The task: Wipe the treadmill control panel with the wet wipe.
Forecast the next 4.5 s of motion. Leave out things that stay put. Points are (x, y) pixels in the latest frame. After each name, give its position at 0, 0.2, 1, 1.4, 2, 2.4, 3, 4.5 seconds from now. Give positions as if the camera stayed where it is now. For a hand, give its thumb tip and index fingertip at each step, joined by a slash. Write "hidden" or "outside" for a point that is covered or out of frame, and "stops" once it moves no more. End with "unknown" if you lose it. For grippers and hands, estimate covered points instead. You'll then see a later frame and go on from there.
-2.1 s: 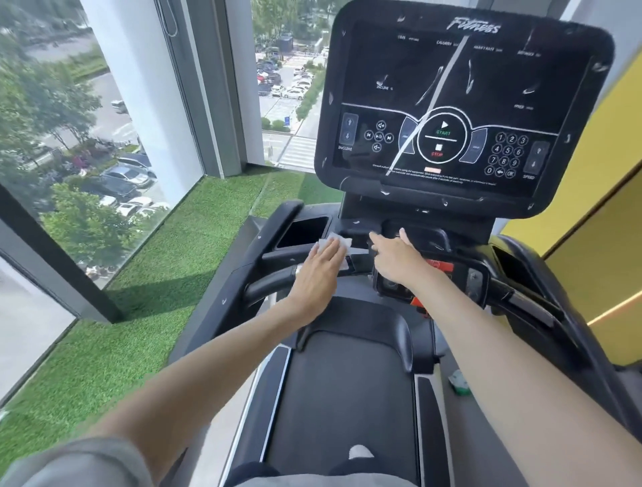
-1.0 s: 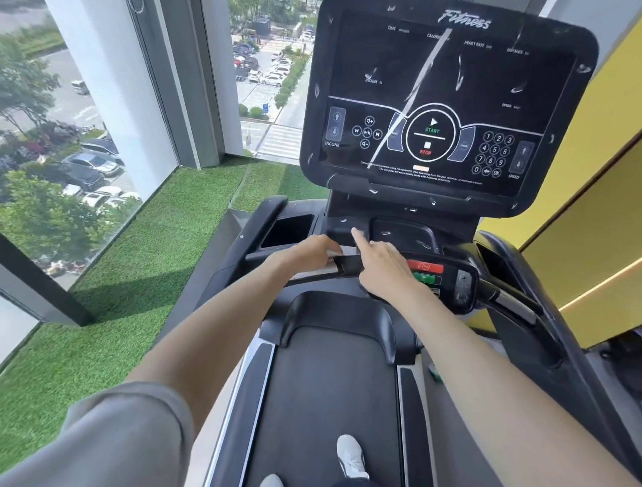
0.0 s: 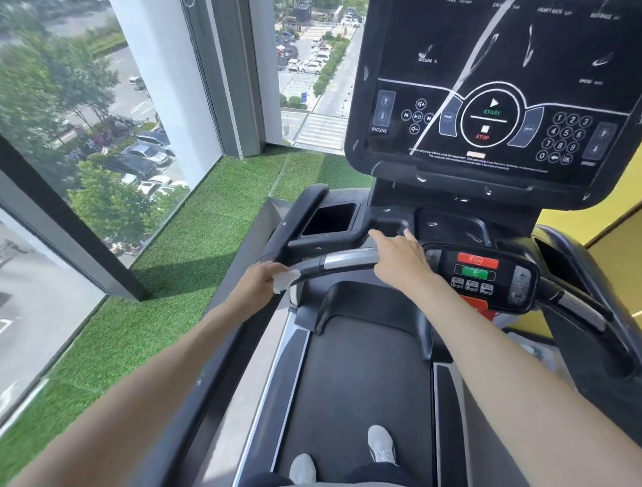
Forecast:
white wet wipe: (284, 280) (259, 265) (375, 208) (467, 242) (511, 256) (472, 213) (475, 248) (471, 225)
left hand: (268, 276)/(286, 270) (253, 263)/(255, 274) (362, 203)/(379, 197) (457, 238)/(469, 241) (499, 254)/(506, 262) (460, 207)/(471, 212) (452, 240)/(473, 260) (429, 239)/(465, 227)
right hand: (389, 262)/(374, 234) (387, 261)/(372, 228) (444, 224)/(425, 194) (493, 246)/(484, 240) (515, 253)/(494, 245) (521, 246)/(502, 240) (512, 254)/(494, 233) (504, 242)/(486, 223)

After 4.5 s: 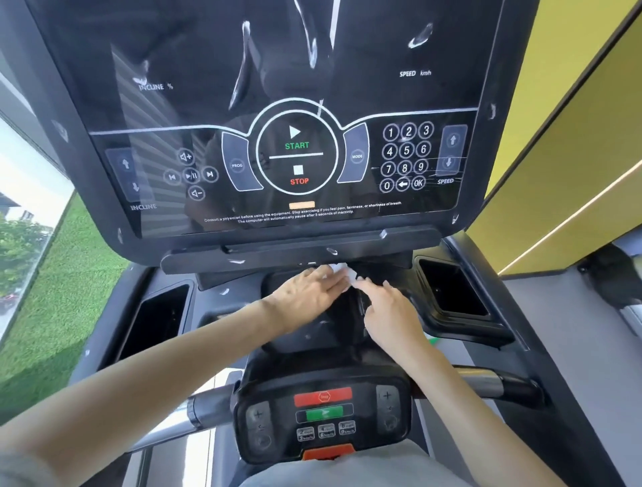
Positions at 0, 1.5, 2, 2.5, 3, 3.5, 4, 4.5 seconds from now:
white wet wipe: (341, 273) (293, 302) (282, 314) (292, 282) (267, 334) (321, 332) (327, 325) (322, 328)
left hand: (294, 309)/(335, 279) (285, 326)/(303, 309) (232, 321)/(286, 308) (264, 299)/(293, 288) (231, 328)/(273, 336) (276, 329)/(328, 334) (279, 321)/(333, 325) (277, 326)/(333, 331)
right hand: (377, 302)/(353, 275) (374, 306)/(347, 281) (371, 305)/(347, 281) (372, 303)/(347, 281) (375, 304)/(347, 282) (373, 303)/(347, 282) (372, 304)/(346, 282) (363, 304)/(342, 283)

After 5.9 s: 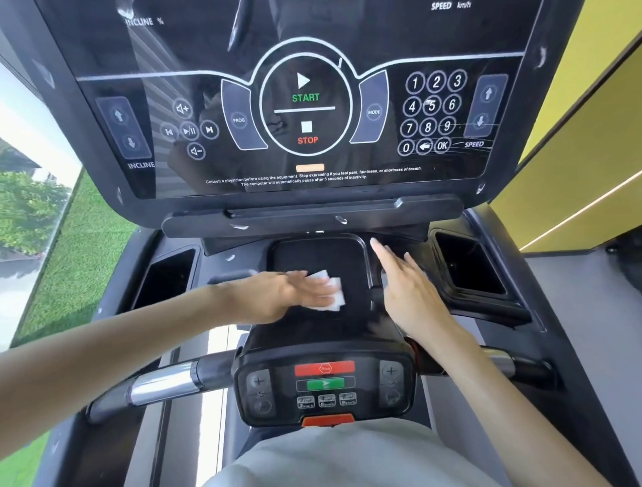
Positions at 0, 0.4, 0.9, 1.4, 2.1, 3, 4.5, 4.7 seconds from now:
white wet wipe: (326, 291) (331, 286) (356, 286) (288, 258) (327, 271) hidden (227, 226) (188, 228)
left hand: (271, 293)/(331, 291) (280, 288)/(338, 287) (305, 289)/(360, 289) (246, 274)/(284, 265) (295, 271)/(337, 267) (388, 286)/(398, 285) (205, 247)/(230, 234) (150, 244)/(188, 225)
right hand: (396, 279)/(378, 234) (403, 275)/(386, 243) (398, 276)/(385, 245) (401, 279)/(373, 250) (398, 279)/(373, 250) (427, 274)/(407, 243) (285, 264)/(271, 243) (291, 265)/(277, 211)

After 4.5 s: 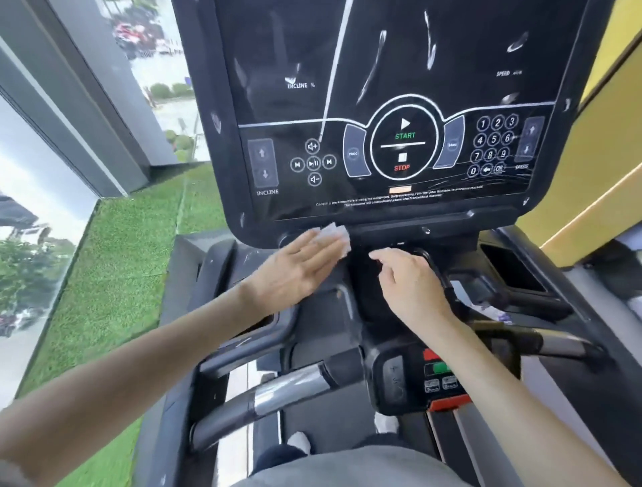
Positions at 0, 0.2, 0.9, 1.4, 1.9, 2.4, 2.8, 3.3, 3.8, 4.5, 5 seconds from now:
white wet wipe: (334, 240) (303, 243) (336, 245) (293, 243) (301, 243) (355, 231) (385, 231) (413, 235) (438, 232) (413, 235) (418, 238)
left hand: (318, 258)/(334, 248) (276, 257)/(298, 242) (305, 264)/(328, 244) (261, 273)/(294, 240) (274, 282)/(304, 244) (331, 259)/(357, 233) (363, 258)/(390, 235) (391, 253)/(415, 234) (421, 251)/(436, 232) (393, 246)/(413, 231) (398, 248)/(420, 235)
right hand: (389, 268)/(370, 253) (392, 269)/(380, 224) (400, 259)/(375, 217) (399, 263)/(376, 218) (398, 274)/(373, 227) (399, 263)/(375, 215) (461, 257)/(439, 219) (465, 255)/(439, 220) (483, 246)/(458, 211) (505, 247)/(492, 208) (510, 241)/(493, 204)

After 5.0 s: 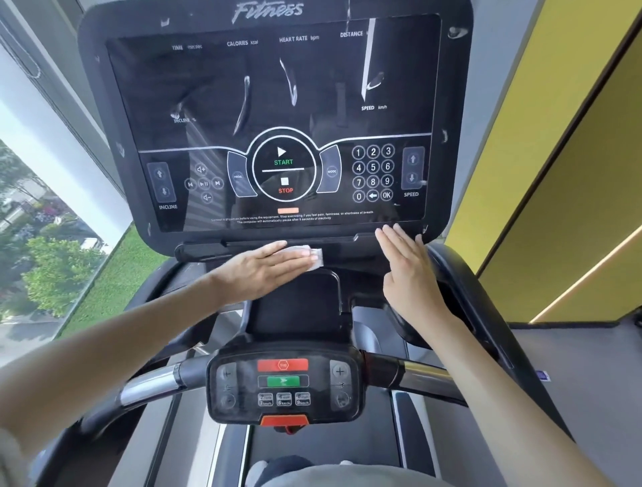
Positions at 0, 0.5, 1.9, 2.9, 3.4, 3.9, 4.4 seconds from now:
white wet wipe: (306, 257) (362, 246) (373, 237) (312, 239) (277, 239) (235, 243) (195, 239)
left hand: (281, 264)/(311, 255) (338, 262)/(365, 250) (333, 237)/(371, 227) (288, 253)/(307, 238) (260, 256)/(273, 248) (214, 249)/(227, 245) (162, 260)/(194, 237)
right hand: (400, 267)/(381, 229) (411, 255)/(389, 219) (427, 266)/(426, 222) (375, 256)/(351, 216) (325, 265)/(294, 225) (275, 259)/(243, 216) (234, 256)/(208, 217)

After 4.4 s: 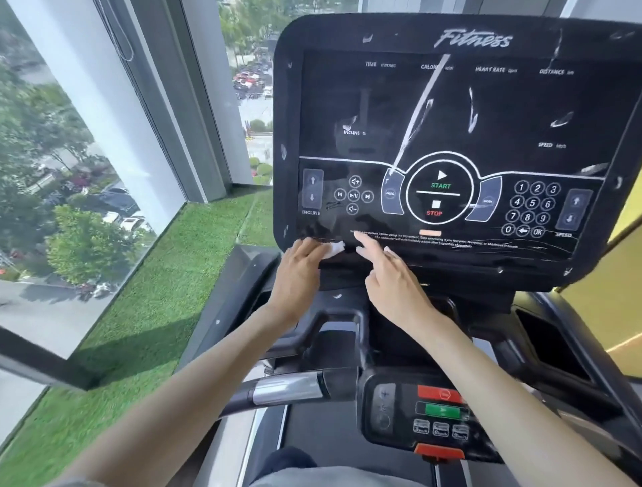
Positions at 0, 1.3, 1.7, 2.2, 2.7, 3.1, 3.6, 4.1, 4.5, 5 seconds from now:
white wet wipe: (334, 248) (274, 265) (295, 249) (281, 222) (290, 253) (285, 244) (282, 219) (283, 201) (279, 185) (276, 145)
left hand: (302, 264)/(330, 245) (253, 254)/(277, 250) (289, 277)/(303, 260) (265, 251)/(290, 233) (271, 274)/(298, 260) (272, 271)/(295, 252) (263, 249)/(292, 224) (260, 229)/(293, 203) (259, 221)/(290, 188) (262, 177)/(284, 147)
right hand: (381, 272)/(360, 229) (345, 268)/(330, 231) (333, 273)/(324, 248) (333, 279)/(325, 253) (332, 277)/(325, 246) (330, 279)/(324, 247) (331, 278)/(325, 250) (329, 279)/(324, 250) (337, 244)/(331, 211) (354, 155)/(322, 110)

